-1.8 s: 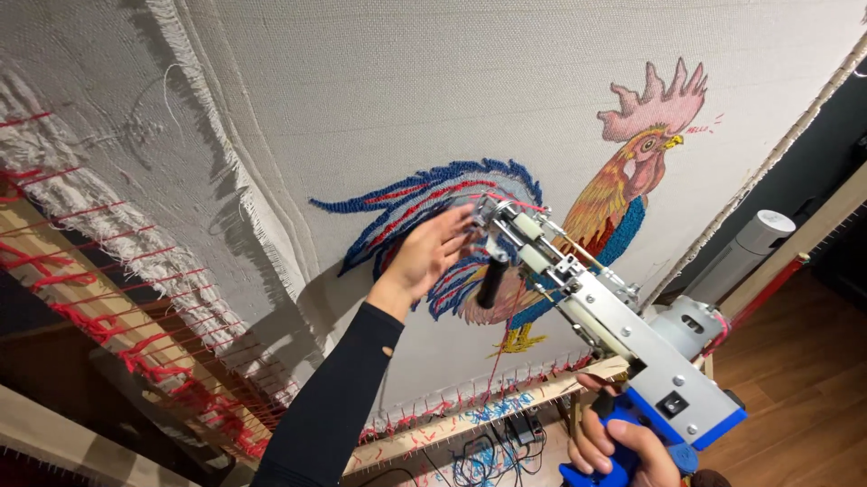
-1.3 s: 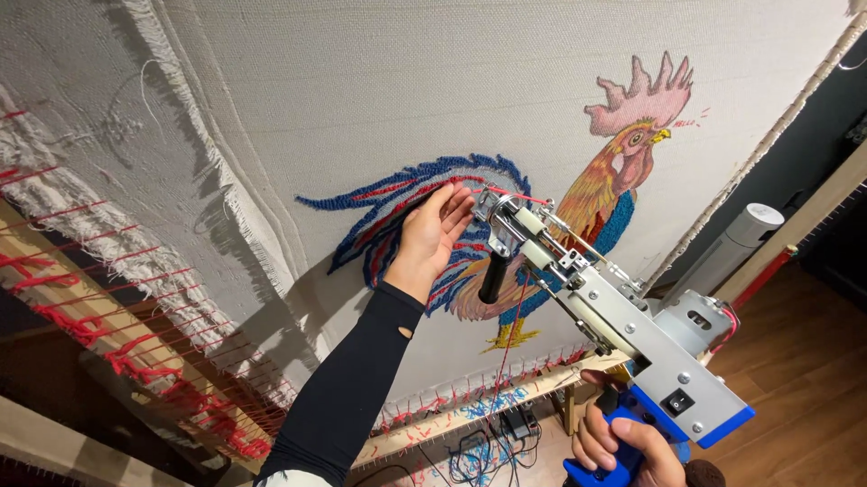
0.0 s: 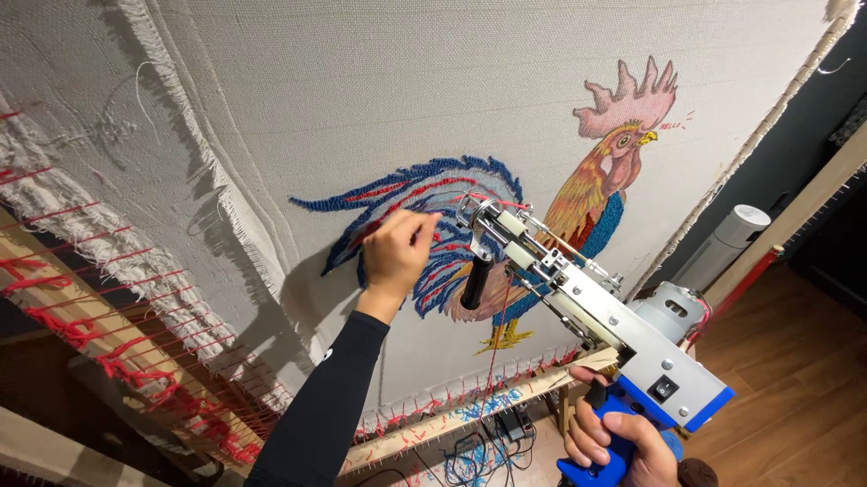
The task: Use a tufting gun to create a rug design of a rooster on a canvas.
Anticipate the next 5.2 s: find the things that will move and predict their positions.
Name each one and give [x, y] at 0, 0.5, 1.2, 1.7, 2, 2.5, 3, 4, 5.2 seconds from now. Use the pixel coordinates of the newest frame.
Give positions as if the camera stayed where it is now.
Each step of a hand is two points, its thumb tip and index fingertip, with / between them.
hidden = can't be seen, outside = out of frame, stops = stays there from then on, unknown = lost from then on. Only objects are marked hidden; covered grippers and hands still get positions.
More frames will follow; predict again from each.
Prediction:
silver and blue tufting gun: [599, 307] [598, 308] [585, 305] [577, 295] [575, 294] [561, 284] [577, 298] [579, 299] [535, 280]
left hand: [434, 213]/[425, 220] [441, 189]/[439, 179] [468, 266]/[468, 246] [489, 260]/[489, 266] [486, 262]/[488, 264] [473, 254]/[476, 257] [475, 269]/[484, 272] [476, 268]/[481, 271] [446, 239]/[446, 238]
right hand: [615, 415]/[574, 371] [614, 416]/[572, 372] [602, 413]/[561, 368] [589, 398]/[550, 353] [587, 393]/[547, 352] [559, 383]/[528, 347] [590, 403]/[548, 359] [591, 403]/[550, 359] [510, 358]/[493, 338]

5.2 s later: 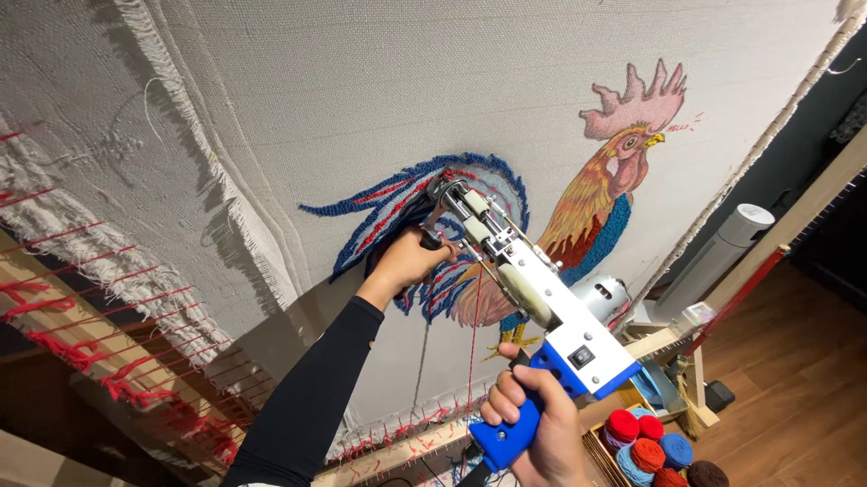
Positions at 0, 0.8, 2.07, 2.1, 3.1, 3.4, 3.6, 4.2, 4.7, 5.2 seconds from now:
silver and blue tufting gun: [545, 289] [546, 288] [565, 280] [566, 282] [655, 310] [640, 316] [631, 322] [649, 309] [647, 308] [631, 297]
left hand: [454, 249]/[453, 248] [460, 250]/[452, 219] [467, 246]/[471, 248] [469, 250]/[472, 250] [541, 283]/[552, 275] [526, 293]/[537, 280] [520, 294]/[528, 290] [509, 263]/[510, 258] [481, 205]/[487, 213] [536, 271]/[537, 269]
right hand: [522, 370]/[504, 350] [526, 369]/[509, 346] [552, 357]/[532, 336] [555, 359]/[533, 336] [678, 406]/[636, 367] [656, 403]/[638, 395] [643, 400]/[639, 393] [659, 397]/[639, 367] [658, 400]/[637, 370] [651, 382]/[645, 359]

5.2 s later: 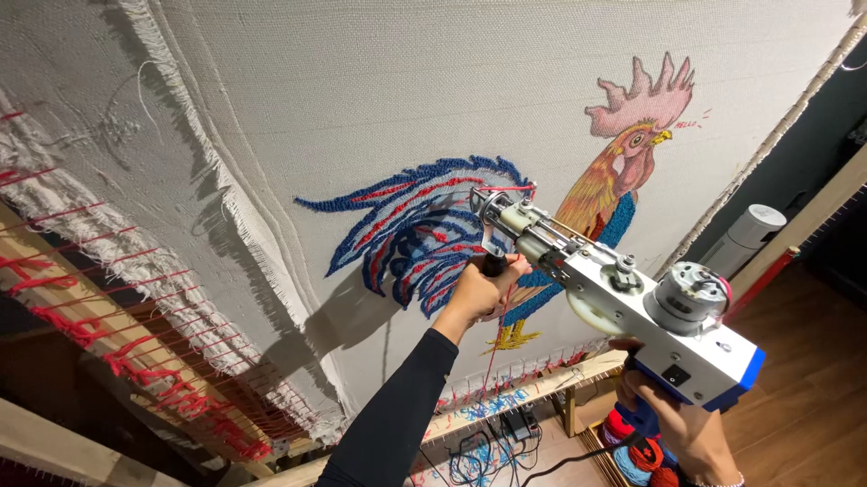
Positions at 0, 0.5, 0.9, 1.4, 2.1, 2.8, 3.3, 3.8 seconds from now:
silver and blue tufting gun: [620, 295] [620, 285] [616, 283] [569, 273] [554, 265] [554, 265] [568, 274] [617, 306]
left hand: [524, 266]/[527, 263] [520, 261]/[523, 256] [519, 259]/[524, 252] [491, 253]/[492, 242] [473, 250]/[477, 243] [484, 241]/[466, 258] [490, 247]/[494, 242] [512, 280]/[520, 280]
right hand: [636, 383]/[632, 359] [631, 359]/[625, 341] [627, 360]/[621, 335] [631, 325]/[618, 275] [629, 313]/[609, 264] [623, 315]/[611, 266] [626, 323]/[616, 274] [706, 340]/[676, 320]

